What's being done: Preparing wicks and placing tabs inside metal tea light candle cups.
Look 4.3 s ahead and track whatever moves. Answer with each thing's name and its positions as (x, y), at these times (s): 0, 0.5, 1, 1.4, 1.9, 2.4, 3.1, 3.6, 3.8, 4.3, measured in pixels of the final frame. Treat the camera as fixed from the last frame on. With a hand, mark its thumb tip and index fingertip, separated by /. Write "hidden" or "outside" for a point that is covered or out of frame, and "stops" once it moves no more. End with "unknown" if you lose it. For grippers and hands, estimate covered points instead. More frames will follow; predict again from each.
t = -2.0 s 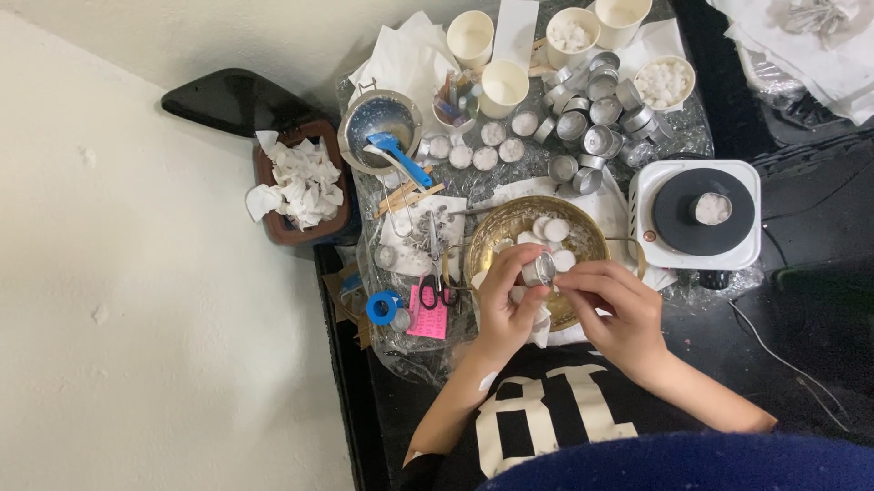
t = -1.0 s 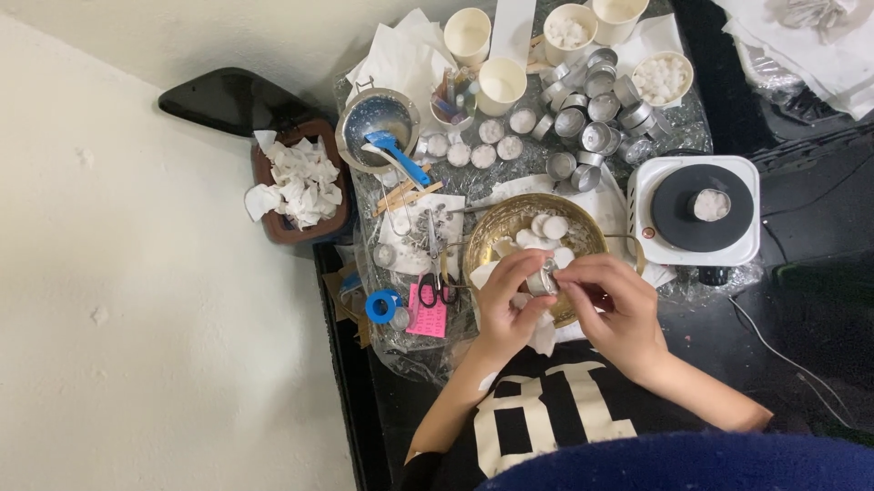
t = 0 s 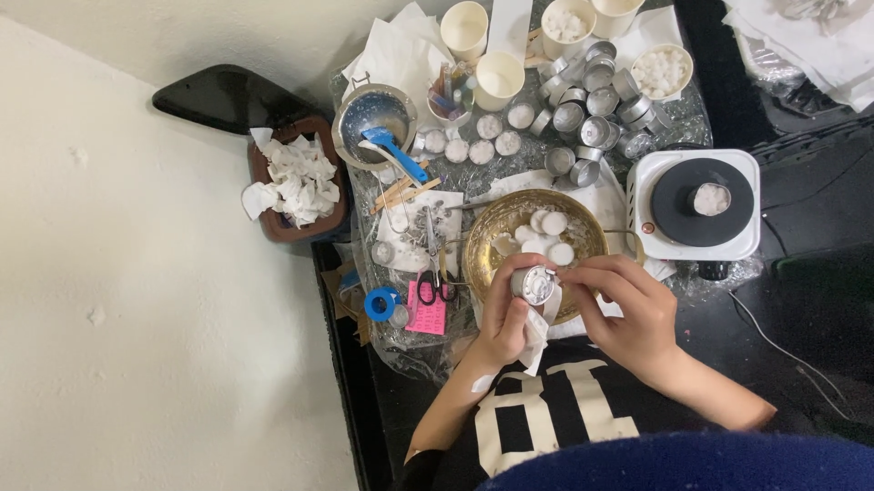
metal tea light cup with white wax: (534, 285) (538, 297) (542, 300) (539, 303) (541, 305) (542, 303) (535, 288) (524, 285) (524, 286) (530, 291)
white paper tissue: (533, 341) (526, 349) (520, 351) (514, 350) (506, 353) (499, 353) (513, 339) (501, 336) (502, 337) (509, 342)
left hand: (520, 299)/(537, 259) (513, 305)/(548, 269) (522, 301)/(556, 276) (524, 301)/(553, 281) (527, 304)/(556, 284) (533, 304)/(555, 280) (518, 290)/(549, 269) (502, 279)/(536, 257) (503, 281)/(541, 265) (514, 285)/(546, 273)
right hand: (571, 283)/(569, 273) (567, 287)/(563, 279) (579, 290)/(569, 283) (575, 291)/(566, 289) (572, 296)/(569, 294) (567, 298)/(568, 293) (588, 273)/(593, 270) (577, 273)/(549, 235) (574, 270)/(573, 254) (567, 287)/(557, 273)

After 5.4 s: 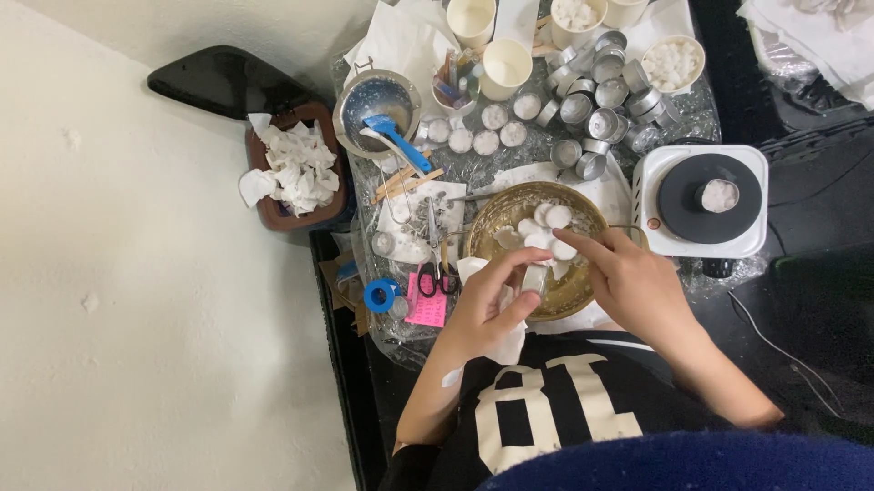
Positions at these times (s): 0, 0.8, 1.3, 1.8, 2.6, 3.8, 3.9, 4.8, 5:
metal tea light cup with white wax: (533, 280) (546, 278) (544, 278) (541, 284) (540, 282) (544, 289) (545, 291) (554, 299) (516, 281)
white paper tissue: (507, 341) (519, 346) (532, 333) (534, 338) (529, 342) (471, 271) (471, 270) (474, 272) (516, 342)
left hand: (539, 295)/(543, 257) (552, 303)/(544, 259) (558, 300)/(542, 251) (561, 308)/(539, 255) (560, 313)/(536, 258) (563, 307)/(548, 262) (563, 308)/(549, 266) (567, 314)/(555, 274) (535, 302)/(517, 259)
right hand: (592, 265)/(561, 232) (578, 299)/(579, 281) (567, 301)/(573, 281) (583, 272)/(581, 257) (565, 309)/(568, 297) (569, 309)/(572, 306) (569, 309)/(574, 308) (575, 297)/(580, 296) (576, 291)/(580, 276)

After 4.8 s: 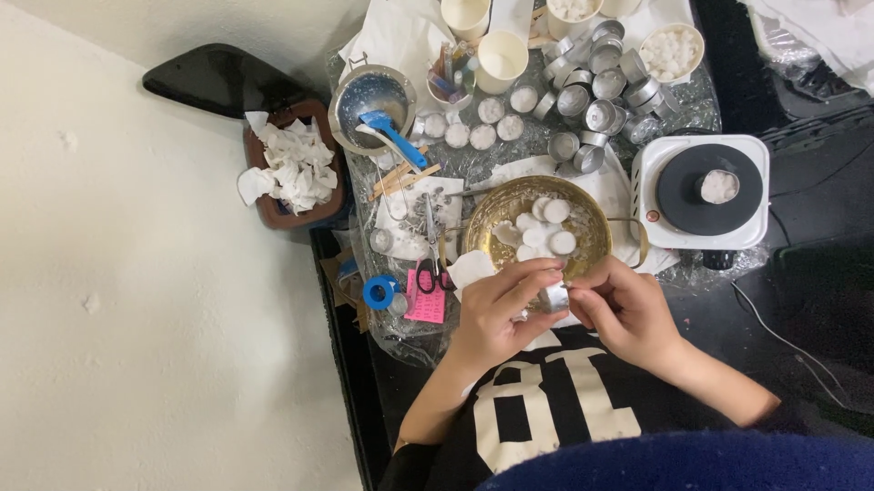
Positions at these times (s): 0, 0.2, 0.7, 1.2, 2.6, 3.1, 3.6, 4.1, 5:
metal tea light cup with white wax: (553, 296) (515, 279) (506, 269) (523, 268) (550, 304) (552, 312) (539, 297) (538, 298) (544, 306)
white paper tissue: (472, 270) (515, 340) (513, 334) (522, 340) (531, 355) (517, 364) (502, 357) (508, 357) (519, 359)
left hand: (567, 311)/(553, 271) (534, 299)/(515, 257) (486, 283)/(506, 254) (503, 276)/(526, 247) (563, 332)/(547, 279) (558, 342)/(558, 285) (546, 327)/(544, 267) (542, 325)/(533, 274) (554, 336)/(549, 284)
right hand: (575, 294)/(580, 293) (576, 288)/(580, 273) (578, 263)/(582, 250) (573, 271)/(573, 259) (585, 291)/(580, 281) (585, 301)/(576, 290) (585, 274)/(585, 258) (581, 300)/(575, 287) (586, 292)/(579, 289)

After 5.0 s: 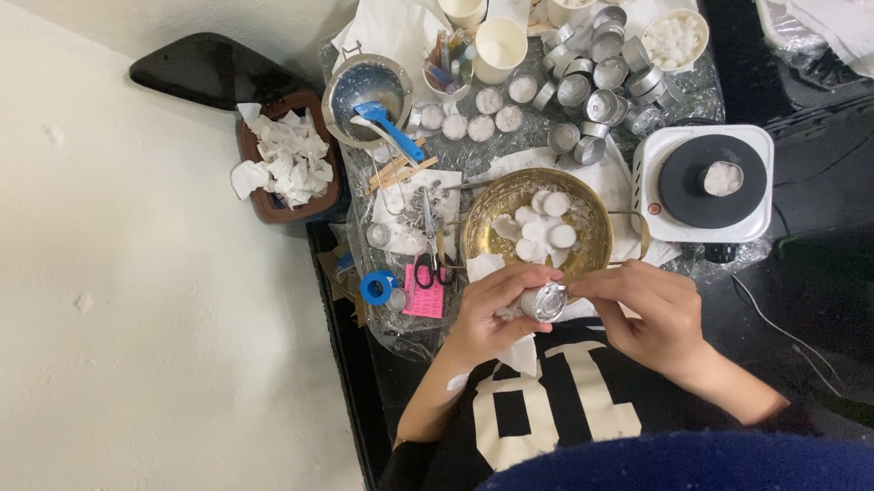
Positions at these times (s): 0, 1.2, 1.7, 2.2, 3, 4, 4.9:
white paper tissue: (519, 355) (523, 362) (510, 363) (505, 354) (497, 356) (498, 355) (512, 349)
left hand: (555, 331)/(551, 279) (562, 336)/(564, 285) (551, 339)/(561, 286) (545, 318)/(543, 268) (536, 320)/(508, 290) (539, 327)/(527, 280) (546, 315)/(518, 279)
right hand: (588, 287)/(581, 284) (599, 289)/(582, 288) (586, 301)/(574, 296) (591, 258)/(596, 253) (591, 259)/(573, 220) (597, 266)/(565, 248) (573, 296)/(557, 270)

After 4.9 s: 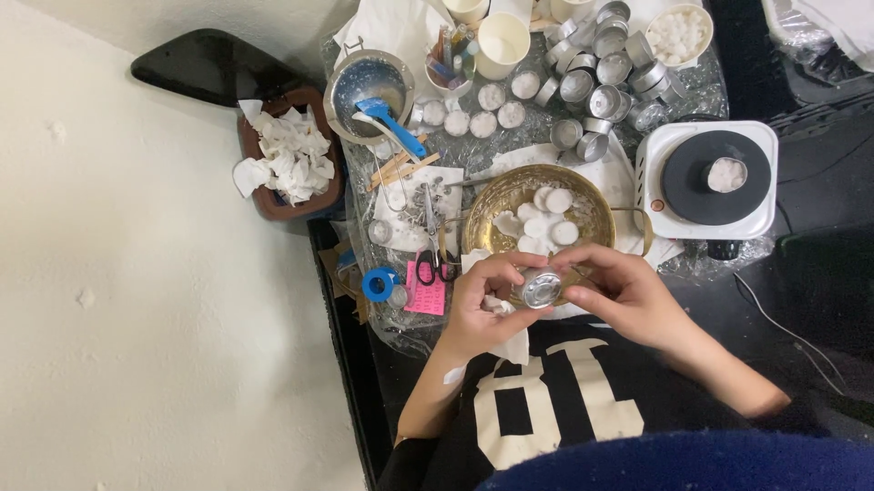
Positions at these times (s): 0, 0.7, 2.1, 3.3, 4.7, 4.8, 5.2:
metal tea light cup with white wax: (541, 288) (552, 281) (582, 270) (570, 289) (545, 294) stops
white paper tissue: (512, 345) (499, 348) (502, 333) (506, 321) (532, 354) stops
left hand: (546, 312)/(518, 276) (529, 294)/(526, 262) (528, 275)/(525, 253) (536, 277)/(524, 248) (568, 309)/(550, 266) (569, 310)/(551, 269) (572, 314)/(555, 274)
right hand: (574, 293)/(557, 267) (578, 290)/(575, 264) (601, 268)/(571, 276) (591, 288)/(578, 264) (580, 307)/(582, 304) (582, 307)/(580, 305) (589, 302)/(582, 306)

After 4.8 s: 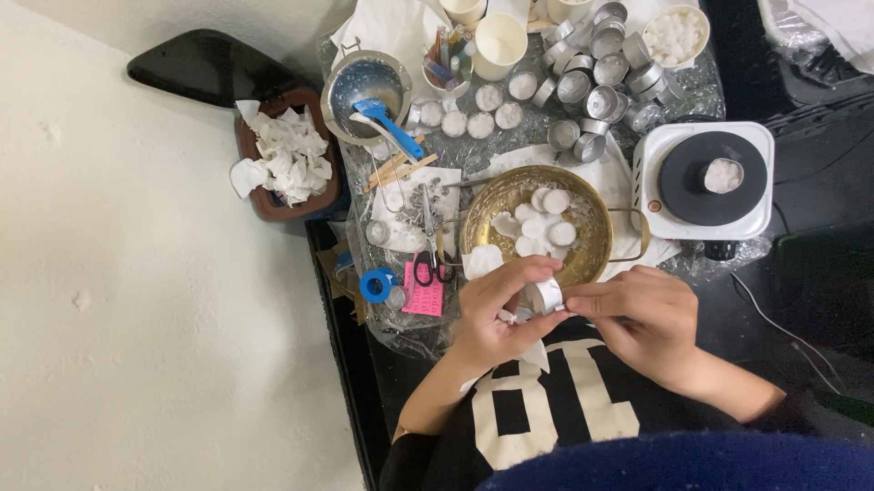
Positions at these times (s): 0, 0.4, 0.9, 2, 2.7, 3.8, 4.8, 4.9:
metal tea light cup with white wax: (545, 296) (546, 298) (547, 299) (550, 308) (507, 278) (520, 288) stops
white paper tissue: (533, 353) (538, 353) (537, 352) (532, 356) (522, 326) (505, 349) stops
left hand: (567, 310)/(549, 269) (571, 314)/(553, 273) (572, 316)/(556, 276) (570, 323)/(553, 286) (498, 298)/(520, 250) (533, 318)/(513, 265) stops
right hand: (581, 306)/(579, 304) (588, 302)/(581, 305) (583, 303)/(577, 299) (586, 301)/(586, 301) (572, 253)/(571, 240) (583, 290)/(574, 280) (579, 271)/(567, 249) (580, 268)/(566, 247)

